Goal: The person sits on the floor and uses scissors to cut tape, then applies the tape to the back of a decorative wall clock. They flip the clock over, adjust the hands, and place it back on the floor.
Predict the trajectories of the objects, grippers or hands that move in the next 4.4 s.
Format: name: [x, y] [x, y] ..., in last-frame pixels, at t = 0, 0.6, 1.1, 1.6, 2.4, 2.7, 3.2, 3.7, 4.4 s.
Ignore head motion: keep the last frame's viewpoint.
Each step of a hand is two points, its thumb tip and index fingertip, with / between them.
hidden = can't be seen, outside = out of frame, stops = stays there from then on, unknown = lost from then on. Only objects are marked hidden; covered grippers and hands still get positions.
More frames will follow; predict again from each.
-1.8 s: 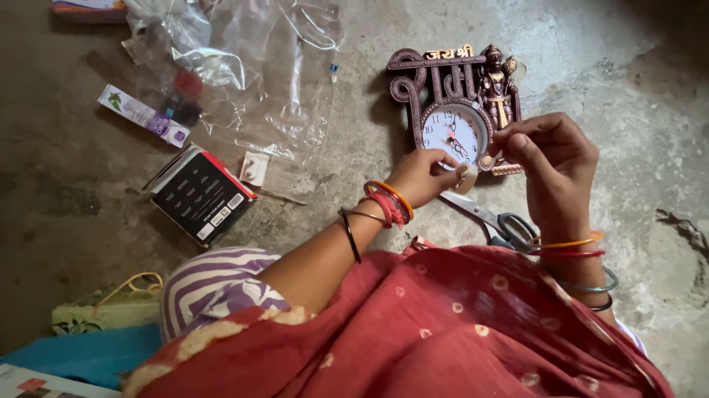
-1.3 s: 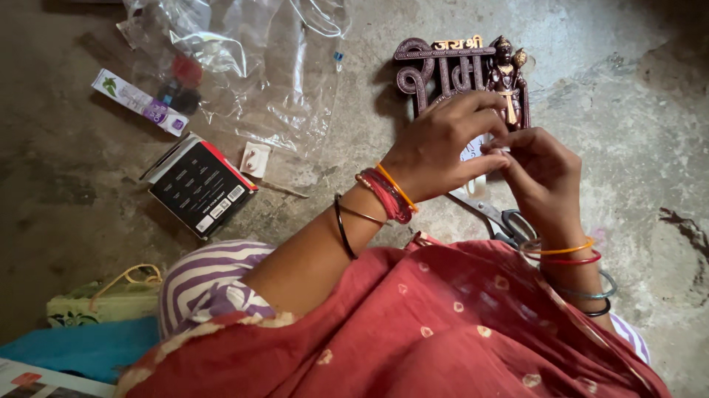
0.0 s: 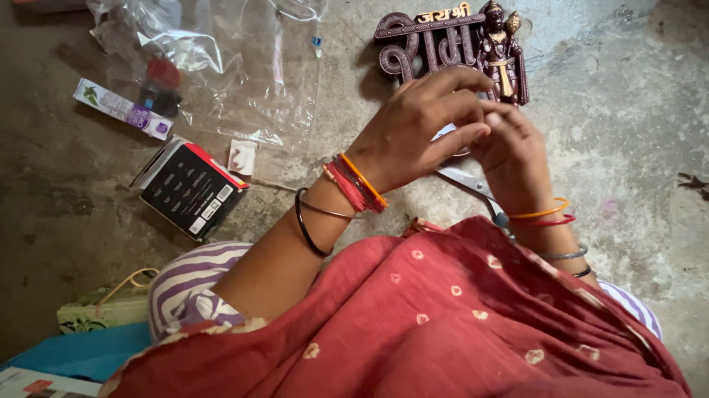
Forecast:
roll of clear tape: hidden [463, 151] [488, 136] [488, 128] [486, 129] [485, 129] [481, 128] [480, 128] [468, 125]
left hand: [486, 132]/[478, 115] [419, 72]/[413, 74] [434, 65]/[423, 69] [434, 67]/[426, 66] [426, 64]/[419, 63] [426, 91]/[422, 72] [415, 92]/[410, 83] [424, 83]/[412, 93] [425, 84]/[415, 90]
right hand: [494, 117]/[478, 106] [473, 136]/[467, 134] [493, 114]/[488, 118] [491, 108]/[488, 112] [490, 106]/[486, 112] [488, 110]/[485, 115] [485, 107]/[480, 114] [477, 113]/[476, 112] [462, 126]/[465, 113]

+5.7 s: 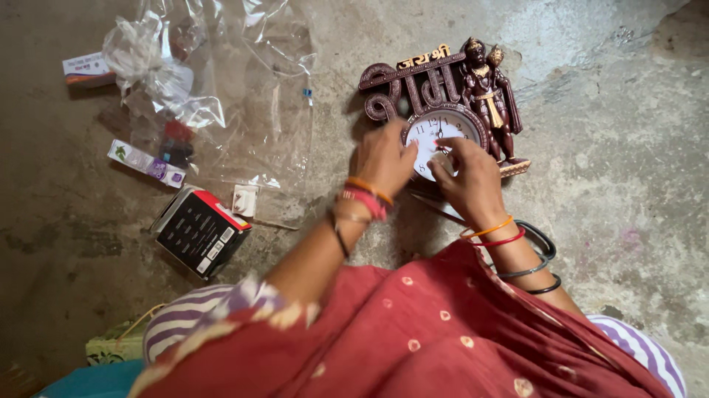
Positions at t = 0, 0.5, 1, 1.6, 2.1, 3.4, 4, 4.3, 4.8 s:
roll of clear tape: [443, 164] [440, 163] [452, 165] [456, 158] [468, 161] [477, 159] [490, 163] [372, 128] [319, 71]
black-handled scissors: [487, 226] [487, 226] [488, 224] [559, 240] [615, 135] [578, 112] [589, 148] [541, 148] [541, 148]
left hand: [417, 145]/[408, 129] [449, 167]/[445, 145] [459, 166]/[452, 148] [463, 156]/[464, 148] [469, 158]/[470, 148] [479, 157]/[476, 144] [485, 158]/[492, 137] [359, 122]/[370, 99] [304, 61]/[312, 48]
right hand: [432, 163]/[441, 143] [445, 167]/[456, 150] [527, 246]/[533, 234] [598, 268]/[597, 252] [638, 169]/[633, 149] [631, 111]/[606, 113] [587, 189]/[608, 186] [510, 142]/[513, 125] [421, 137]/[407, 128]

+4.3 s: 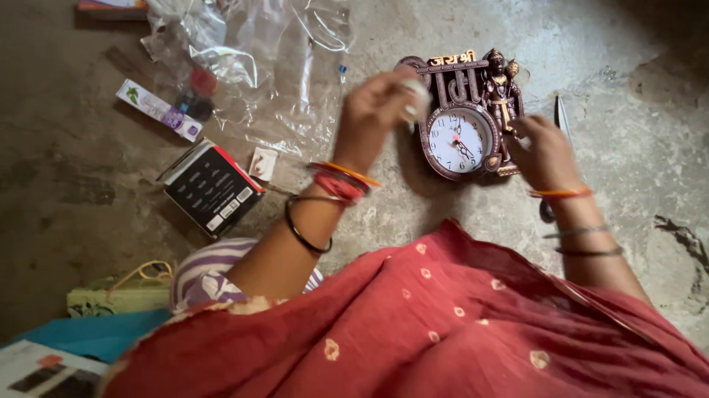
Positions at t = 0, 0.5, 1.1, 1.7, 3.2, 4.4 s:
decorative brown wall clock: [463, 111] [463, 111] [463, 111] [459, 108] [422, 170] [415, 153]
roll of clear tape: [414, 99] [383, 31] [397, 29] [398, 29] [431, 101] [441, 141]
left hand: [408, 91]/[415, 73] [374, 18]/[381, 8] [382, 6]/[392, 26] [386, 10]/[393, 21] [431, 89]/[432, 76] [425, 126]/[414, 91]
right hand: [507, 140]/[511, 127] [434, 124]/[422, 113] [439, 127]/[424, 113] [423, 178]/[440, 147] [475, 154]/[474, 160] [443, 146]/[449, 125]

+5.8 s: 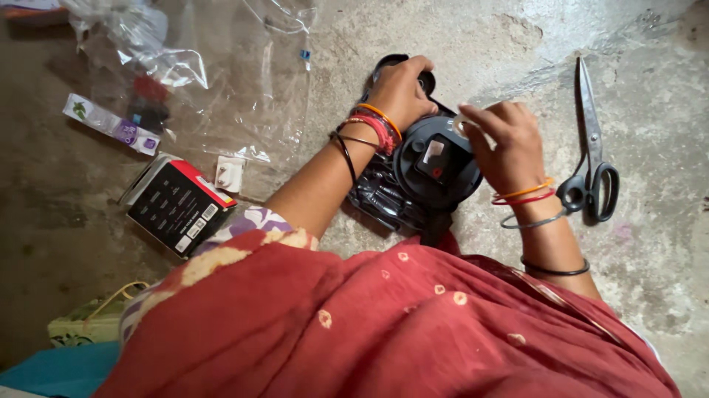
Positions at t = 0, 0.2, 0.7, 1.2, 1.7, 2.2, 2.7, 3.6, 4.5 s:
decorative brown wall clock: [415, 155] [415, 155] [415, 155] [415, 155] [415, 155] [415, 155] [415, 155] [409, 161] [401, 147]
roll of clear tape: [464, 126] [454, 131] [452, 135] stops
left hand: [432, 107]/[431, 69] [425, 111]/[419, 74] [422, 115]/[419, 86] [422, 116]/[407, 106] [406, 129]/[411, 120] [396, 117]/[393, 118] [398, 125]/[389, 126] [405, 127]/[413, 114] [401, 116]/[403, 115]
right hand: [465, 127]/[462, 111] [454, 134]/[452, 111] [449, 139]/[450, 126] [449, 138]/[450, 124] [449, 138]/[450, 123] [448, 140]/[449, 127] [444, 142]/[448, 129] [439, 142]/[441, 126] [442, 141]/[444, 123]

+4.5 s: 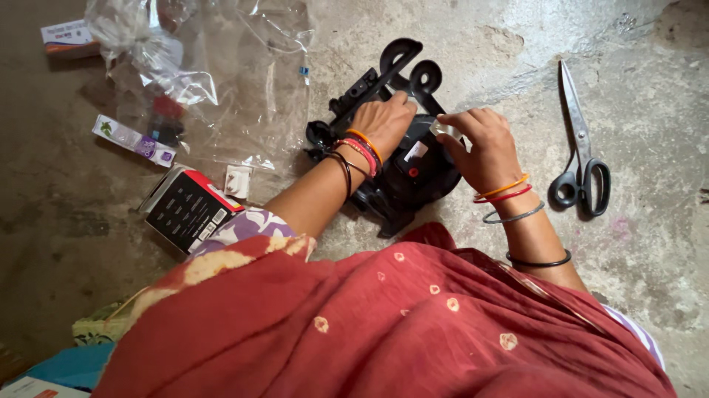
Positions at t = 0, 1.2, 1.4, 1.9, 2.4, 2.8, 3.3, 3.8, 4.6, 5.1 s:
roll of clear tape: [445, 129] [440, 137] [444, 134] [438, 127] [431, 130] [414, 121] [393, 114] stops
black-handled scissors: [580, 144] [580, 144] [580, 144] [577, 138] [577, 140] [546, 149] [444, 171] [441, 190] [439, 190] [446, 196]
left hand: [400, 114]/[403, 113] [395, 118]/[401, 113] [412, 129]/[412, 110] [456, 164]/[451, 121] [435, 139]/[424, 121] [404, 112]/[415, 115] [409, 105]/[407, 115] [402, 99]/[403, 112] stops
right hand: [440, 138]/[440, 120] [443, 148]/[438, 123] [449, 154]/[445, 125] [560, 188]/[581, 180] [570, 188]/[592, 184] [547, 186]/[549, 185] [492, 198]/[448, 220] [499, 212]/[458, 238] [494, 209]/[461, 236] [480, 220]/[465, 236]

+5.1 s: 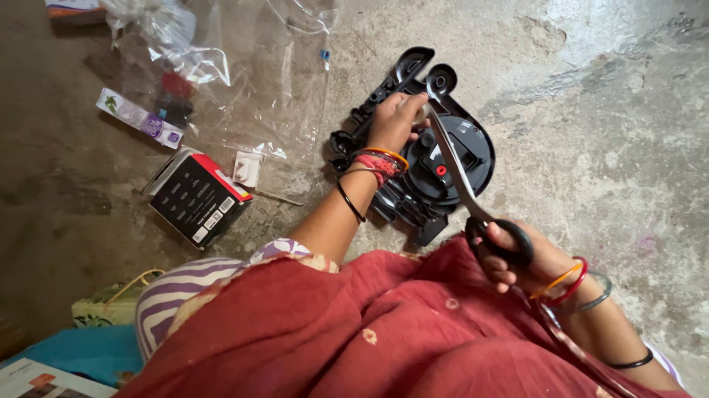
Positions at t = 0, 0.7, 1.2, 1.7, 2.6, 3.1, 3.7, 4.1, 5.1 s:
roll of clear tape: [414, 112] [391, 92] [356, 62] [345, 27] [352, 26] [356, 26] [353, 23] [355, 25] [397, 110]
black-handled scissors: [470, 201] [538, 153] [462, 104] stops
left hand: [423, 95]/[422, 106] [380, 70]/[394, 76] [341, 33]/[362, 38] outside/[353, 12] outside/[363, 2] outside/[365, 5] outside/[365, 3] outside/[365, 15] [409, 112]/[422, 79]
right hand: [497, 226]/[479, 240] [544, 189]/[559, 186] [433, 116]/[439, 96] [460, 114]/[441, 108] [434, 112]/[435, 107] [433, 112]/[425, 105] [457, 105]/[444, 99] [447, 129]/[433, 108] [443, 131]/[436, 110]

